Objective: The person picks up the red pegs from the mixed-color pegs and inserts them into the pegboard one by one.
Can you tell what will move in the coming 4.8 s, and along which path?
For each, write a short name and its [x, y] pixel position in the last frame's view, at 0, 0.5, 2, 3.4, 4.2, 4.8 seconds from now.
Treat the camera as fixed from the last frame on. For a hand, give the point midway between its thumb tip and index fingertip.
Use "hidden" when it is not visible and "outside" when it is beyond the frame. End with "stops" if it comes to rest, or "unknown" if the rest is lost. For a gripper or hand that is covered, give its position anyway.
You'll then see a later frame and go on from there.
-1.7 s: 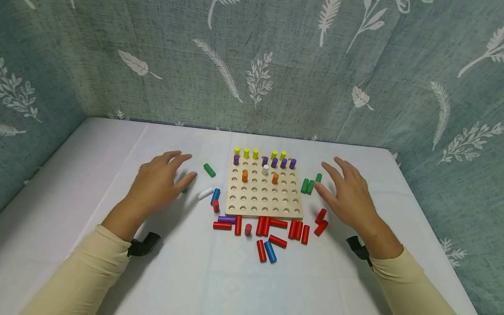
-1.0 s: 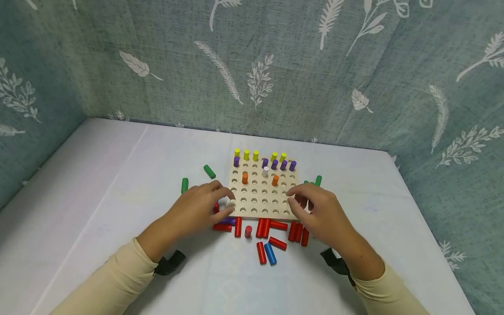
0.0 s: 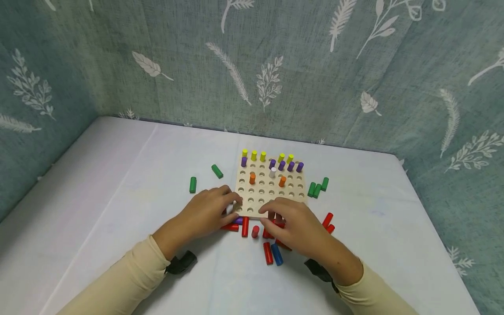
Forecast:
red peg: [255, 232] [255, 232] [257, 231] [256, 231] [265, 225] [278, 210]
right hand: [254, 218] [247, 228] [247, 231] [248, 231] [257, 223] [270, 209]

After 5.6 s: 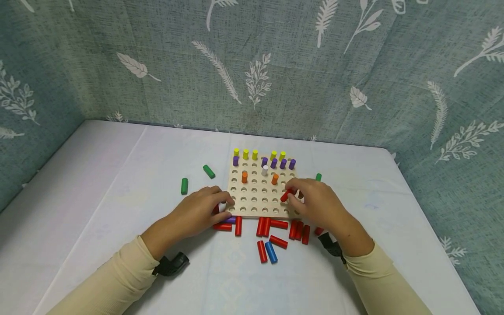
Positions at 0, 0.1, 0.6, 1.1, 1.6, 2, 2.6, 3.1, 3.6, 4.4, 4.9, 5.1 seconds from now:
red peg: [286, 196] [287, 196] [294, 195] [299, 198] stops
right hand: [279, 194] [281, 194] [289, 192] [293, 194] [293, 197] [289, 199] [287, 200] [291, 196] [300, 199] [315, 203] [315, 208] [315, 210]

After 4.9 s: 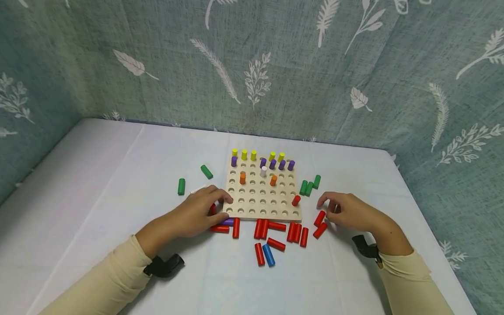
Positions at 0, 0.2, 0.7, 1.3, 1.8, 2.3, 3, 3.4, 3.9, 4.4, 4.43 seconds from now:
red peg: [320, 219] [319, 218] [318, 217] [315, 215] [314, 206] [310, 205] [305, 206] [305, 208] [303, 210] stops
right hand: [314, 211] [313, 212] [312, 215] [311, 216] [310, 209] [306, 208] [301, 210] [300, 211] [298, 213] stops

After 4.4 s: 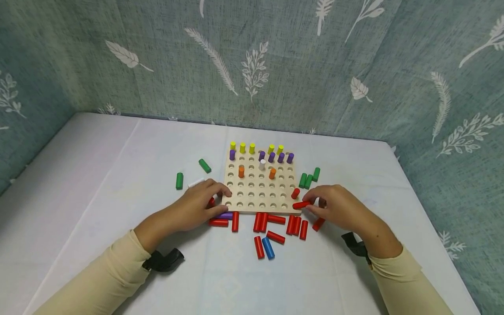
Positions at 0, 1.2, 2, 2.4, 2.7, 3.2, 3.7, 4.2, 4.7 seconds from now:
right hand: [296, 208] [291, 206] [288, 205] [290, 204] [296, 203] [303, 205] [310, 210] [313, 218] [310, 219]

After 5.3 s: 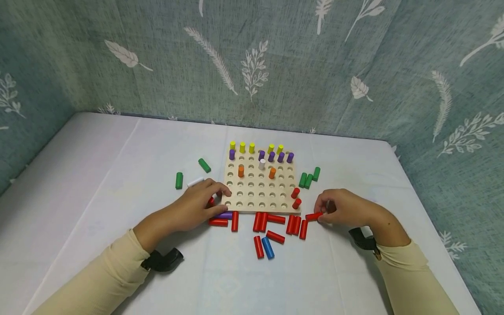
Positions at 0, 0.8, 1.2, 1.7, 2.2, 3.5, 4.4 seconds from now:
red peg: [314, 216] [312, 205] [309, 203] [305, 201] [297, 196] [289, 191] [284, 194]
right hand: [310, 217] [309, 209] [306, 207] [301, 204] [293, 199] [283, 193] [276, 193]

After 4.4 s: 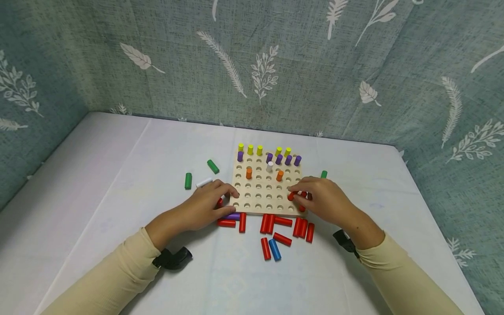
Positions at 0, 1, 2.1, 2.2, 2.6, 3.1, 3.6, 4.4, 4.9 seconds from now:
right hand: [283, 195] [285, 196] [300, 212] [301, 214] [301, 222] [303, 227] [303, 229] stops

